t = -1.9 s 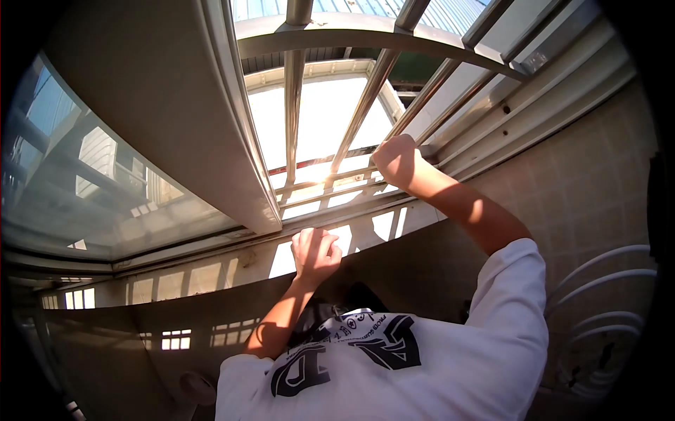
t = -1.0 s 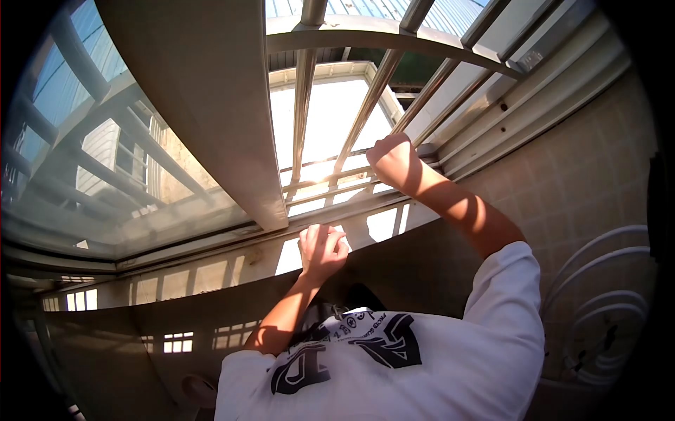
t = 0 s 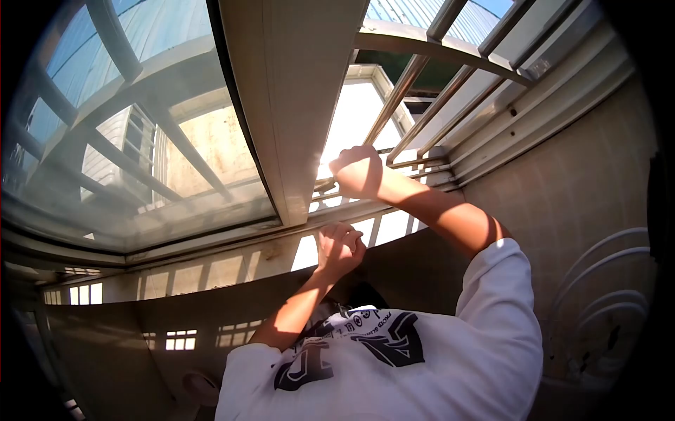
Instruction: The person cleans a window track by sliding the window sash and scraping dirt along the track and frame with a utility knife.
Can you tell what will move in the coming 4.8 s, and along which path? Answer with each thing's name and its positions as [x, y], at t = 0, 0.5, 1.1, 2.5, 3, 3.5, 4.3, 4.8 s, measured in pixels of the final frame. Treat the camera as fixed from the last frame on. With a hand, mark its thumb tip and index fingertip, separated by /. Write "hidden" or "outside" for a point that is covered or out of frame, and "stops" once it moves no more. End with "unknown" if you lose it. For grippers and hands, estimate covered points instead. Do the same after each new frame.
utility knife with dark handle: [326, 186] [425, 198] [427, 184] [435, 185] [447, 184] [415, 187] [386, 201] [451, 185]
left hand: [357, 239]/[359, 238] [376, 243]/[381, 234] [414, 200]/[409, 194] [429, 181]/[418, 182] [436, 185]/[431, 186] [400, 185]/[397, 184] [376, 208]/[374, 206] [440, 191]/[442, 182]
right hand: [346, 174]/[345, 171] [439, 226]/[442, 209] [414, 238]/[419, 218] [439, 235]/[440, 224] [442, 245]/[443, 235] [441, 244]/[440, 235] [432, 241]/[430, 232] [440, 256]/[439, 247]

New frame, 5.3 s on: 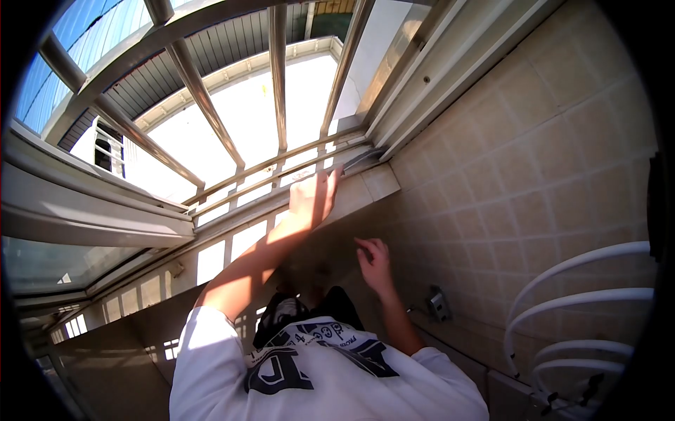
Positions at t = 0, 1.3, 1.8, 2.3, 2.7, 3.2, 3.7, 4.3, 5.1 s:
utility knife with dark handle: [352, 163] [346, 155] [336, 152] [357, 141] [344, 151] [340, 159] [289, 182] [265, 185] [262, 182]
left hand: [330, 181]/[339, 166] [330, 167]/[330, 162] [321, 155]/[319, 152] [337, 142]/[338, 143] [323, 160]/[329, 161] [322, 173]/[329, 163] [281, 190]/[283, 181] [256, 195]/[259, 185] [246, 199]/[255, 186]
right hand: [360, 251]/[357, 241] [346, 245]/[344, 234] [364, 230]/[363, 215] [427, 110]/[462, 93] [416, 66]/[452, 47] [415, 70]/[449, 49] stops

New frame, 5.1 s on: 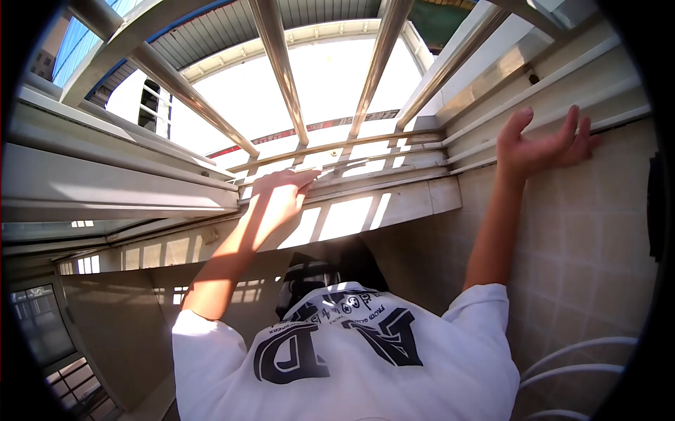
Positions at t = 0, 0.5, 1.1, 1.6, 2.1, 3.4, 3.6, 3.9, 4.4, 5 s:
utility knife with dark handle: [327, 169] [304, 182] [343, 170] [331, 170] [389, 164] [302, 185] [351, 171] [377, 159] [421, 157] [367, 160]
left hand: [305, 184]/[318, 172] [287, 191]/[298, 179] [321, 186]/[332, 172] [315, 181]/[319, 174] [367, 180]/[381, 165] [288, 198]/[293, 186] [330, 183]/[343, 170] [349, 173]/[362, 160] [402, 164]/[409, 153] [349, 162]/[359, 156]
right hand: [531, 108]/[571, 104] [532, 108]/[571, 105] [531, 109]/[569, 103] [532, 108]/[568, 102] [532, 107]/[562, 96] stops

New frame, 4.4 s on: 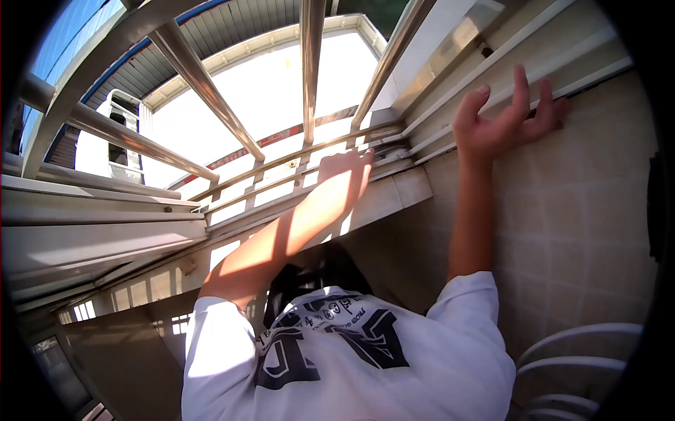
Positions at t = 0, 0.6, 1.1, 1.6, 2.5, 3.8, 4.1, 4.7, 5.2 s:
utility knife with dark handle: [380, 154] [321, 168] [384, 150] [376, 154] hidden hidden hidden hidden hidden
left hand: [361, 165]/[367, 152] [303, 174]/[312, 166] [361, 163]/[373, 143] [356, 172]/[363, 158] [393, 149]/[393, 148] [389, 159]/[388, 162] [390, 151]/[391, 151] [392, 163]/[389, 162] [388, 160]/[386, 158]

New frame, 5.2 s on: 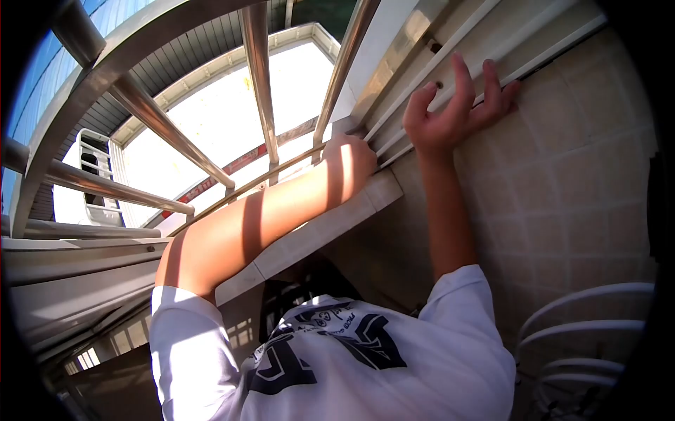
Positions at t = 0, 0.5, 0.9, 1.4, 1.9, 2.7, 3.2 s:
left hand: [353, 169]/[351, 168] [350, 164]/[350, 165] [364, 153]/[360, 154] [355, 154]/[349, 155] [351, 151]/[349, 151] [356, 163]/[352, 166] [324, 163]/[320, 166]

